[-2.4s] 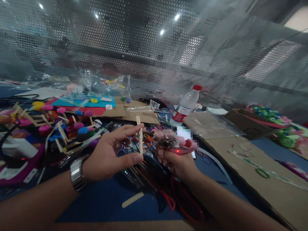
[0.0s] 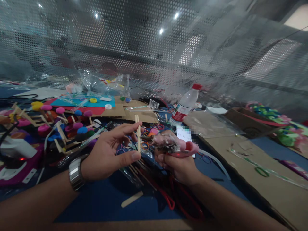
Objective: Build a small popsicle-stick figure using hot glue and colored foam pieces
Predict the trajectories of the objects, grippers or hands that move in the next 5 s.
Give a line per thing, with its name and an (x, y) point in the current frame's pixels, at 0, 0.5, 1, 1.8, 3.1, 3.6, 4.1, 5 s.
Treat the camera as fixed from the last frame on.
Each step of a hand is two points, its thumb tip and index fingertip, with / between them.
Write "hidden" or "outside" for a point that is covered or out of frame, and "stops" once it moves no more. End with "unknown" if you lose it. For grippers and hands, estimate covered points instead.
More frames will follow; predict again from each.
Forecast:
pink hot glue gun: (173, 144) hidden hidden (174, 149) (180, 141) (172, 145) (177, 140) (174, 143)
bundle of short wooden sticks: (139, 135) (138, 135) (138, 134) (138, 133) (144, 141) (152, 159) (152, 146) (151, 147)
left hand: (141, 155)/(144, 123) (141, 153)/(143, 123) (142, 153)/(143, 122) (142, 152)/(142, 122) (146, 160)/(149, 130) (151, 178)/(157, 146) (150, 167)/(152, 136) (149, 161)/(150, 132)

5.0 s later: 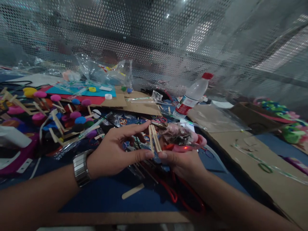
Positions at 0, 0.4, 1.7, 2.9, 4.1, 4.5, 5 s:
pink hot glue gun: (180, 136) (179, 137) (180, 138) (180, 137) (176, 138) (176, 136) (176, 130)
left hand: (152, 155)/(153, 123) (154, 155)/(154, 125) (153, 155)/(152, 126) (154, 157)/(153, 130) (154, 157)/(150, 131) (156, 154)/(150, 133) (157, 146)/(153, 137)
right hand: (157, 152)/(153, 128) (156, 151)/(152, 125) (153, 154)/(151, 131) (155, 152)/(152, 129) (151, 154)/(152, 134) (155, 151)/(154, 131) (159, 137)/(165, 145)

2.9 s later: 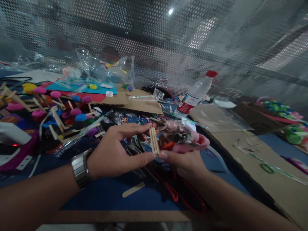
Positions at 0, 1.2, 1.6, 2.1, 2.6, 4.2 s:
pink hot glue gun: (183, 136) (178, 136) (178, 134) (178, 129) (178, 132) (178, 134)
left hand: (155, 156)/(155, 128) (155, 155)/(151, 129) (158, 152)/(151, 131) (159, 144)/(155, 135) (156, 152)/(152, 139) (156, 156)/(153, 133)
right hand: (157, 151)/(154, 127) (152, 153)/(154, 132) (156, 150)/(155, 129) (161, 136)/(166, 144) (157, 145)/(159, 139) (152, 146)/(156, 134)

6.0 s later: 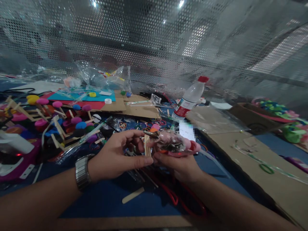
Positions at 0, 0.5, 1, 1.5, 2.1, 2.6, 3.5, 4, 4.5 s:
pink hot glue gun: (173, 143) (174, 144) (176, 133) (177, 132) (176, 132) (183, 129) (187, 121) (178, 126) (176, 126)
bundle of short wooden sticks: (147, 146) (147, 146) (146, 146) (130, 133) (127, 138) (127, 138) (127, 137) (127, 137) hidden
red-handled cutting tool: (163, 186) (163, 186) (163, 186) (163, 186) (163, 186) (160, 182) (134, 116) (131, 122) (137, 129)
left hand: (154, 161)/(150, 142) (154, 160)/(149, 137) (152, 159)/(147, 137) (133, 141)/(131, 126) (131, 145)/(131, 127) (137, 163)/(143, 163) (118, 116)/(118, 120) (121, 119)/(123, 119) (133, 150)/(136, 152)
right hand: (153, 154)/(152, 145) (154, 155)/(148, 143) (153, 146)/(156, 139) (154, 142)/(159, 138) (152, 139)/(160, 141) (169, 127)/(167, 131) (175, 118)/(172, 122) (165, 124)/(162, 130) (162, 126)/(159, 134)

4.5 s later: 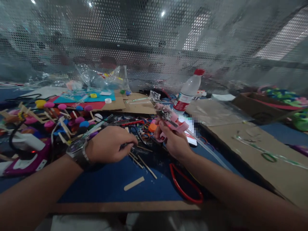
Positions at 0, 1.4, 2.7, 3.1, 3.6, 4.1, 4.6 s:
pink hot glue gun: (171, 120) (170, 121) (169, 129) (165, 130) (171, 125) (171, 122) (166, 126)
short wooden stick: (136, 160) (136, 160) (149, 137) (147, 137) (144, 138) (146, 137) (145, 147)
left hand: (132, 144)/(136, 146) (132, 153)/(134, 156) (142, 136)/(140, 142) (145, 138)/(143, 143) (137, 136)/(135, 142) (132, 130)/(128, 139) (147, 160)/(152, 137)
right hand: (157, 121)/(157, 128) (157, 123)/(156, 130) (147, 137)/(149, 134) (142, 139)/(149, 137) (150, 133)/(152, 133) (152, 131)/(156, 132) (147, 139)/(152, 136)

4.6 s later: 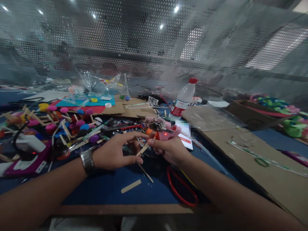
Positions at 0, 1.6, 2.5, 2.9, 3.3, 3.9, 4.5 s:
pink hot glue gun: (163, 130) (152, 134) (161, 131) (170, 126) (164, 131) (164, 131) (167, 132)
short wooden stick: (143, 150) (120, 150) (135, 145) (141, 144) (145, 153) (144, 147) (132, 127)
left hand: (144, 162)/(150, 141) (130, 178)/(118, 131) unknown
right hand: (145, 142)/(150, 139) (143, 148)/(145, 138) (149, 134)/(150, 137) (151, 132)/(151, 133) (144, 140)/(147, 139) (146, 137)/(148, 140) (147, 137)/(153, 141)

